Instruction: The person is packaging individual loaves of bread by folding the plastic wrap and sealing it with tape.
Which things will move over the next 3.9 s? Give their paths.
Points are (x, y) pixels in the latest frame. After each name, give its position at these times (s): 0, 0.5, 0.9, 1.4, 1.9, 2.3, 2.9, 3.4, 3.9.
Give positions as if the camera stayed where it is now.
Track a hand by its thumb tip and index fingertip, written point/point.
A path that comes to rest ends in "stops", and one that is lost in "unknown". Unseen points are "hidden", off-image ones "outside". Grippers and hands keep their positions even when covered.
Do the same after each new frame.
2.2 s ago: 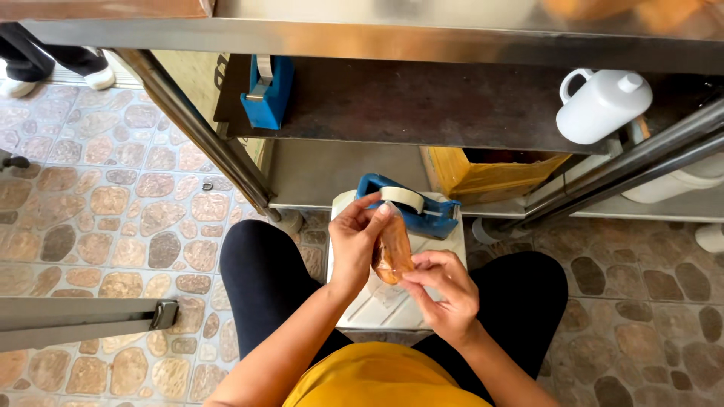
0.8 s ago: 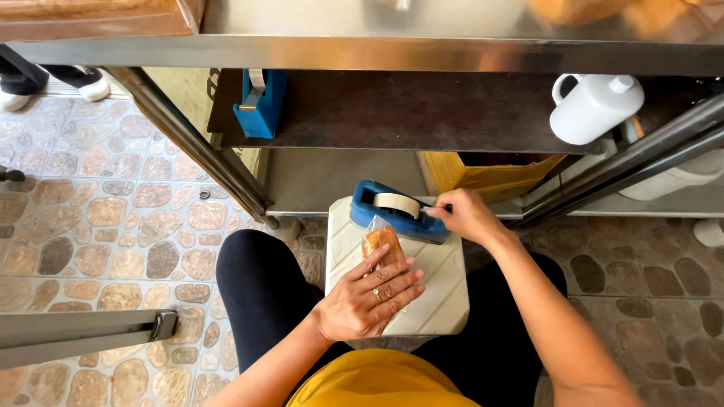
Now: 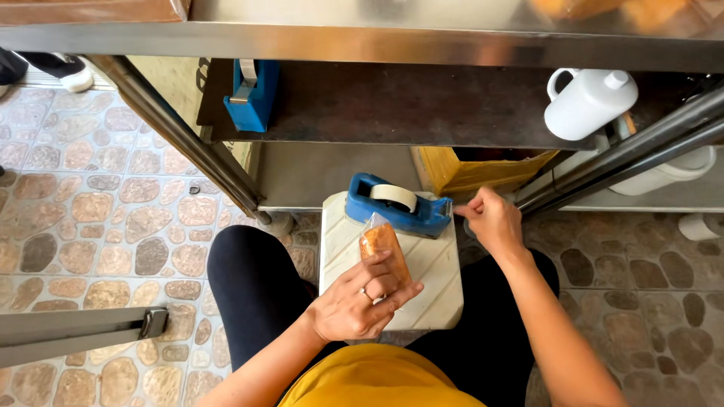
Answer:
plastic-wrapped bread loaf: (385, 258) (384, 258) (386, 255) (389, 250) (393, 253) (401, 281) (411, 303) (419, 312) (428, 316)
left hand: (392, 300)/(420, 286) (399, 304)/(401, 303) (407, 304)/(402, 307) (402, 301)/(412, 290) (397, 311)/(415, 284) (365, 280)/(351, 218) (379, 305)/(405, 287) (385, 320)/(407, 300) (392, 326)/(398, 305)
right hand: (462, 210)/(477, 213) (433, 287)/(446, 291) (416, 295)/(431, 297) (419, 303)/(423, 300) (411, 287)/(423, 272) (419, 282)/(414, 281) (476, 282)/(466, 290) (540, 308)/(465, 265) (486, 322)/(491, 321)

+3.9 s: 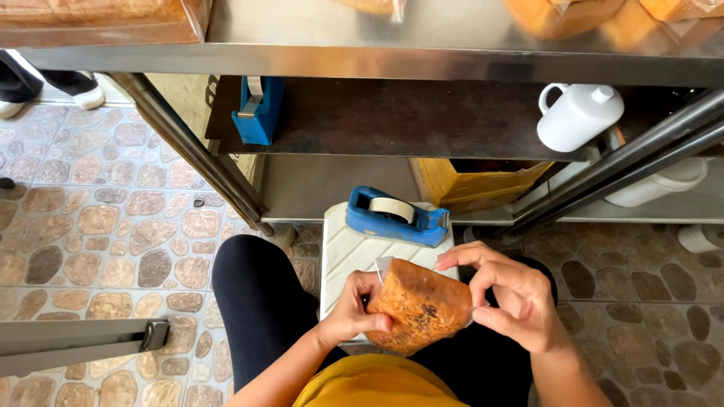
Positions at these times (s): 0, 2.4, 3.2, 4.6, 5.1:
plastic-wrapped bread loaf: (419, 308) outside hidden hidden hidden
plastic-wrapped bread loaf: (560, 11) outside (369, 272) (413, 299) (364, 263)
left hand: (386, 324)/(393, 306) (413, 266)/(419, 274) (354, 243)/(375, 251) (376, 295)/(381, 303) (325, 248)/(373, 241)
right hand: (473, 314)/(479, 314) outside (425, 341)/(392, 299) (458, 241)/(442, 235) (440, 299)/(426, 288)

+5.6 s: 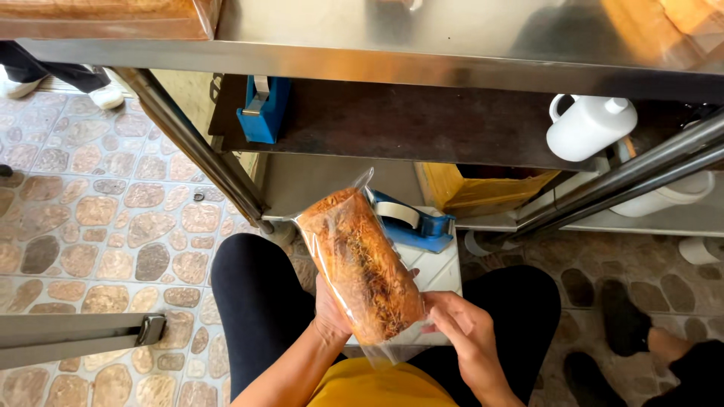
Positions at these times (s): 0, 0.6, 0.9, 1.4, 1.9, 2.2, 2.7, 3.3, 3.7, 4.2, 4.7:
plastic-wrapped bread loaf: (360, 267) (378, 281) (391, 286) (394, 296) (394, 303) (394, 305) (398, 299) stops
left hand: (333, 238)/(379, 240) (319, 237)/(346, 222) (323, 271)/(340, 249) (344, 301)/(347, 268) (346, 282)/(349, 271) (345, 280)/(344, 276) (418, 291)/(419, 274) (417, 286)/(408, 289) (419, 288)/(409, 289) (418, 287)/(409, 290) (421, 300)/(410, 293)
right hand: (436, 313)/(419, 300) (451, 290)/(445, 294) (456, 289)/(447, 289) (452, 300)/(446, 298) (448, 309)/(443, 289) (445, 307)/(446, 304) (444, 300)/(445, 301) (439, 220)/(445, 225) (461, 237)/(461, 235) (441, 280)/(448, 275) (433, 290)/(436, 282)

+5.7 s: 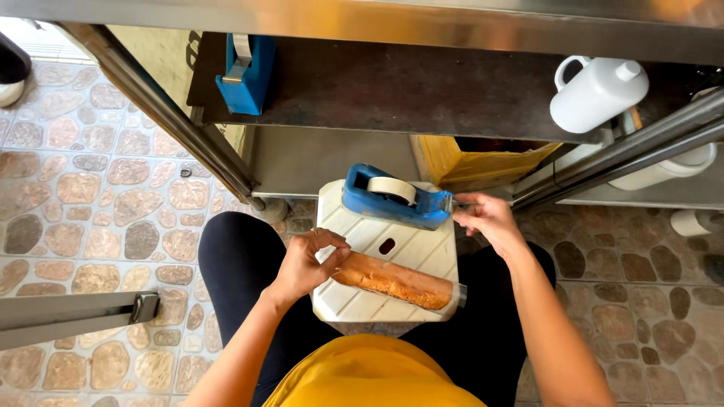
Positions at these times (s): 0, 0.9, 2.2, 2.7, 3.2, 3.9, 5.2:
plastic-wrapped bread loaf: (393, 282) (391, 281) (385, 307) (420, 270) (402, 260) (357, 294) (356, 295)
left hand: (347, 253)/(347, 250) (349, 250)/(350, 252) (326, 237)/(343, 228) unknown
right hand: (456, 214)/(458, 205) (374, 251)/(371, 250) (452, 326)/(429, 312) (407, 296)/(411, 266) (369, 326)/(382, 331) (416, 233)/(420, 219) (464, 198)/(472, 199)

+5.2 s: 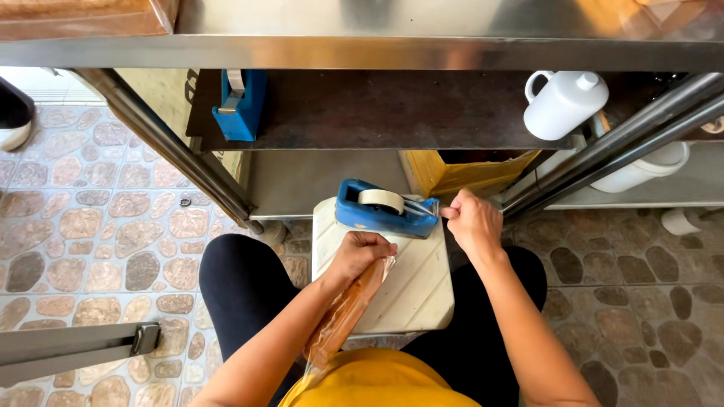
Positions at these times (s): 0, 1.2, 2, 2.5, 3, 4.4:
left hand: (391, 252)/(391, 252) (392, 253)/(389, 255) (387, 261)/(386, 251) (390, 264)/(392, 240) (391, 271)/(392, 246) (302, 251)/(339, 250)
right hand: (447, 210)/(455, 211) (402, 259)/(406, 254) (401, 254)/(398, 248) (391, 251)/(392, 234) (394, 256)/(389, 253) (361, 317)/(357, 301)

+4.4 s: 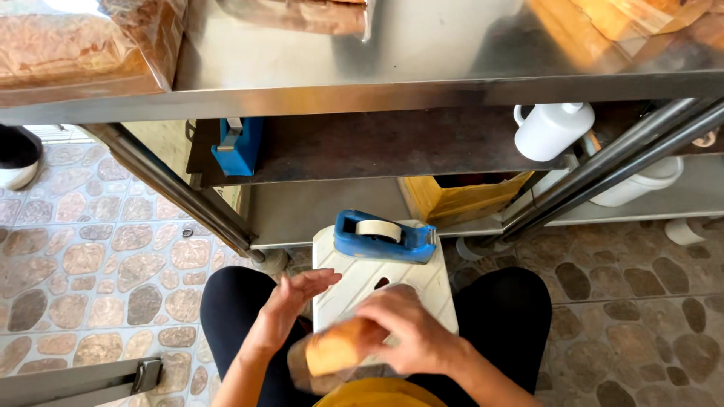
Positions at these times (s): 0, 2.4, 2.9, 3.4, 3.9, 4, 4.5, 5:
plastic-wrapped bread loaf: (345, 345) (380, 291) (379, 292) (390, 301) (400, 305) (399, 304) (397, 302) (390, 299)
left hand: (301, 279)/(339, 276) (388, 306)/(379, 290) (389, 304)/(379, 291) (402, 312)/(385, 310) (412, 322)/(402, 323) (411, 322)/(404, 322) (401, 317)/(394, 298) (395, 321)/(381, 284)
right hand: (363, 345)/(358, 329) (423, 228)/(421, 225) (449, 241)/(451, 247) (463, 247)/(474, 258) (413, 301)/(433, 318) (419, 305)/(434, 319) (411, 310)/(426, 300) (417, 274)/(420, 267)

